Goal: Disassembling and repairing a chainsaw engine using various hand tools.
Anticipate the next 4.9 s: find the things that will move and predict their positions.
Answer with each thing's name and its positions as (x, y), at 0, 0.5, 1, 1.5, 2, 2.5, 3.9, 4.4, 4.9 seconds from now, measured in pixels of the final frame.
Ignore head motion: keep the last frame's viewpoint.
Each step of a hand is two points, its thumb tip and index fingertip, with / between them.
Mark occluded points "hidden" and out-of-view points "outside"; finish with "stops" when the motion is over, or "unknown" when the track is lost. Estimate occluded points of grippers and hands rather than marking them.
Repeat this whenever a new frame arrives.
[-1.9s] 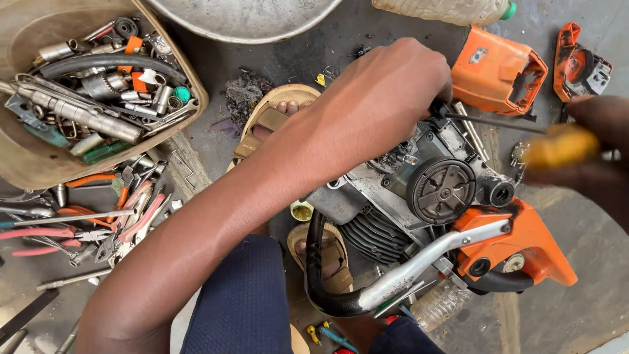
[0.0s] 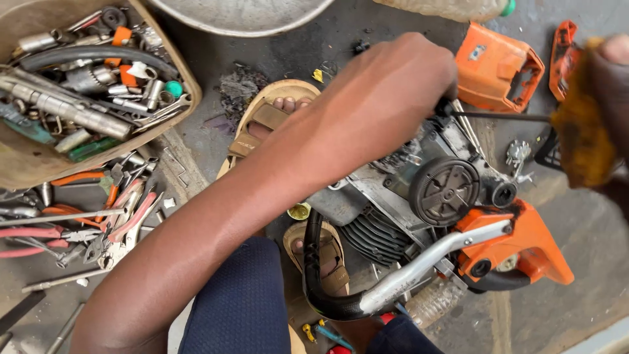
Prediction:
orange and grey chainsaw body: (439, 211) (426, 212) (451, 207) (453, 203) (449, 206) (451, 204) (451, 207) stops
yellow T-handle screwdriver: hidden hidden hidden (515, 141) (571, 116) (553, 155) (559, 128) (583, 109) (577, 129)
left hand: (415, 91)/(430, 92) (424, 85)/(424, 85) (428, 94)/(449, 89) (430, 105)/(462, 87) (426, 107)/(459, 90) (427, 107)/(461, 89) (430, 105)/(460, 93) (438, 106)/(469, 94) (435, 106)/(464, 97)

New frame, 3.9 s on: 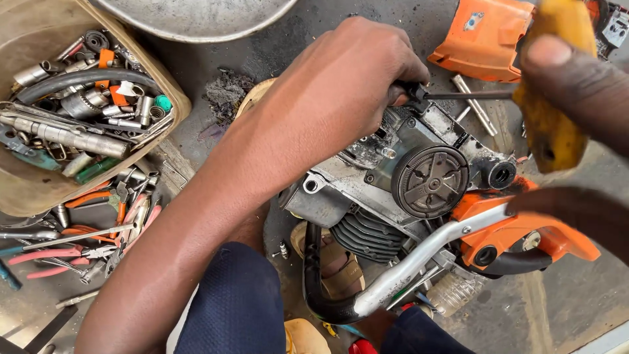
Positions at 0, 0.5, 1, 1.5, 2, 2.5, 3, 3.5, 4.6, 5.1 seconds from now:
orange and grey chainsaw body: (428, 201) (433, 202) (431, 204) (425, 209) (484, 220) (484, 220) (426, 211) (398, 157) (448, 218) (458, 210)
yellow T-handle screwdriver: (545, 98) (570, 73) (544, 102) (514, 91) (548, 97) (487, 74) (480, 144) (518, 113) hidden (494, 101)
left hand: (393, 94)/(422, 77) (399, 94)/(430, 77) (398, 95)/(427, 81) (396, 105)/(421, 86) (493, 234)/(525, 102) (477, 172)/(535, 98) (475, 159)/(549, 91) (536, 211)/(558, 158) (444, 112)/(477, 77) (478, 137)/(518, 101)
right hand: (516, 127)/(533, 83) (511, 103)/(490, 86) (509, 133)/(501, 85) (446, 134)/(508, 119) (596, 45)/(505, 74) (589, 296)/(616, 157) (472, 255)/(482, 246) (471, 251)/(478, 250) (471, 236)/(479, 229) (468, 241)/(476, 230)

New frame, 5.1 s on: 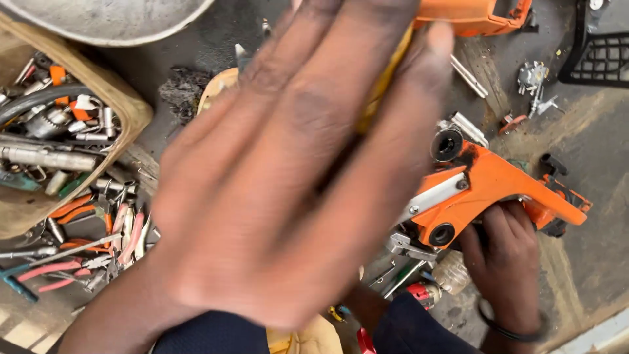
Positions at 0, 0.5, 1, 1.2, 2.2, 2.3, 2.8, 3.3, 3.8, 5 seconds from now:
orange and grey chainsaw body: (428, 197) (398, 195) stops
yellow T-handle screwdriver: (385, 79) (366, 87) (378, 5) (394, 5) (431, 4) (463, 80) (467, 56) (452, 114) (450, 117) (423, 91)
left hand: (379, 123)/(410, 75) (352, 93)/outside (356, 80)/(375, 52) (354, 97)/(387, 74) (347, 78)/(379, 49) (353, 83)/(386, 48) (357, 88)/(384, 65) (371, 93)/(387, 69) (366, 100)/(398, 71) (353, 107)/(400, 67)

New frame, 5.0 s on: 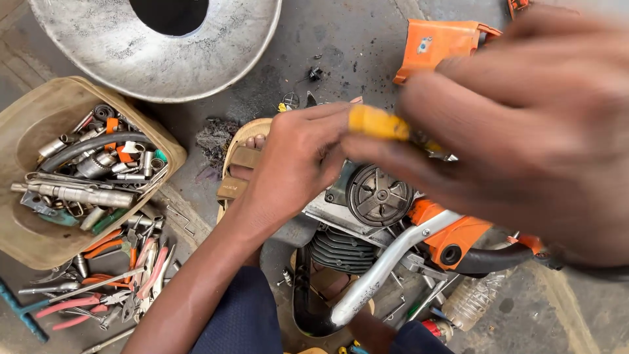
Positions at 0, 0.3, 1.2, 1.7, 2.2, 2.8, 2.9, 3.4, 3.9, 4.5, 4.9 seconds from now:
yellow T-handle screwdriver: (398, 130) (393, 115) (379, 76) (399, 114) (420, 97) (382, 107) (426, 160) (411, 102) (409, 86) (398, 128) (417, 107)
left hand: (345, 142)/(380, 112) (351, 136)/(382, 110) (345, 138)/(369, 117) (341, 133)/(365, 110) (354, 138)/(376, 113) (366, 134)/(393, 111) (357, 133)/(382, 110) (355, 125)/(381, 100) (357, 125)/(378, 104) (356, 128)/(380, 104) (363, 125)/(382, 104)
right hand: (407, 164)/(433, 120) (391, 166)/(358, 76) (390, 123)/(393, 74) unknown

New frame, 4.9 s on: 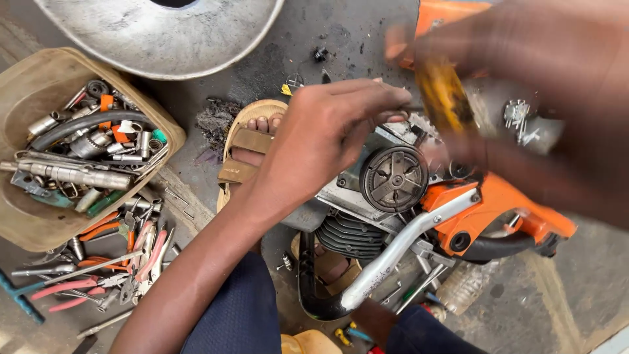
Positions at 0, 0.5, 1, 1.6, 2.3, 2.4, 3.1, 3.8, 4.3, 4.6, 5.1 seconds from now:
orange and grey chainsaw body: (403, 203) (403, 203) (403, 203) (403, 203) (389, 206) (389, 206) (375, 212) (398, 208) (395, 206) (369, 192) (375, 202)
yellow T-handle screwdriver: (445, 98) (434, 100) (419, 96) (438, 123) (407, 137) (402, 139) (374, 152) (442, 97) (422, 120) (427, 86) (426, 114)
left hand: (382, 117)/(405, 95) (374, 119)/(398, 100) (372, 117)/(395, 97) (369, 113)/(403, 90) (361, 334)/(335, 286) (360, 329)/(341, 279) (355, 321)/(349, 277) (352, 325)/(356, 273) (345, 320)/(353, 259) (335, 302)/(349, 235) (332, 293)/(350, 266)
right hand: (437, 131)/(428, 38) (408, 121)/(472, 103) (364, 117)/(375, 80) (434, 26)/(416, 42) (386, 145)/(404, 139) (368, 136)/(394, 136) (396, 75)/(418, 128) (381, 138)/(388, 138) (359, 109)/(390, 121) (381, 60)/(378, 88) (368, 116)/(371, 120)

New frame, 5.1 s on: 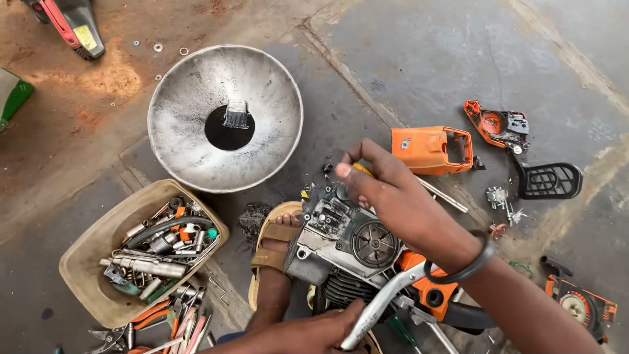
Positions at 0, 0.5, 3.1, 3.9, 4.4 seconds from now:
orange and grey chainsaw body: (383, 262) (379, 257) (375, 244) stops
yellow T-handle screwdriver: (362, 171) (459, 216) hidden (393, 329) (393, 329)
left hand: (350, 337)/(366, 318) (351, 345)/(372, 304) unknown
right hand: (336, 176)/(342, 180) (434, 224)/(431, 212) (359, 344)/(358, 338) (393, 313)/(398, 309) outside

